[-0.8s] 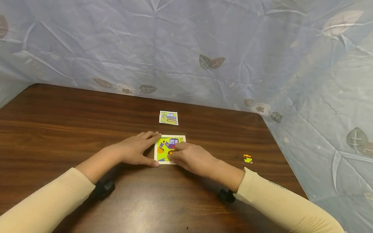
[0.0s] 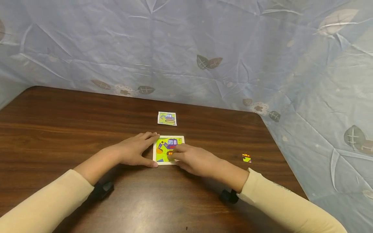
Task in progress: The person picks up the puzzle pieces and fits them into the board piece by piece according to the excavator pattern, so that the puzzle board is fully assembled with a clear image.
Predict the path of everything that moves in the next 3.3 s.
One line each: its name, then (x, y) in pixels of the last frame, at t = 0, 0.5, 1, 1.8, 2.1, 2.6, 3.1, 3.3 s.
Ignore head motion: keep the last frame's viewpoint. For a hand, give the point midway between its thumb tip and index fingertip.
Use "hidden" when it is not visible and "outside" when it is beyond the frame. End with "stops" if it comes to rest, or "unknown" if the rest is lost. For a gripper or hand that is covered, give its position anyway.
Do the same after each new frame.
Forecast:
green jigsaw piece with red and yellow excavator track: (247, 158) (247, 158) (247, 158) (247, 158) (246, 157) (244, 158) (212, 158) (199, 158)
right hand: (172, 162) (199, 157) (235, 157) (249, 160) (248, 160) (246, 160) (214, 160) (202, 159)

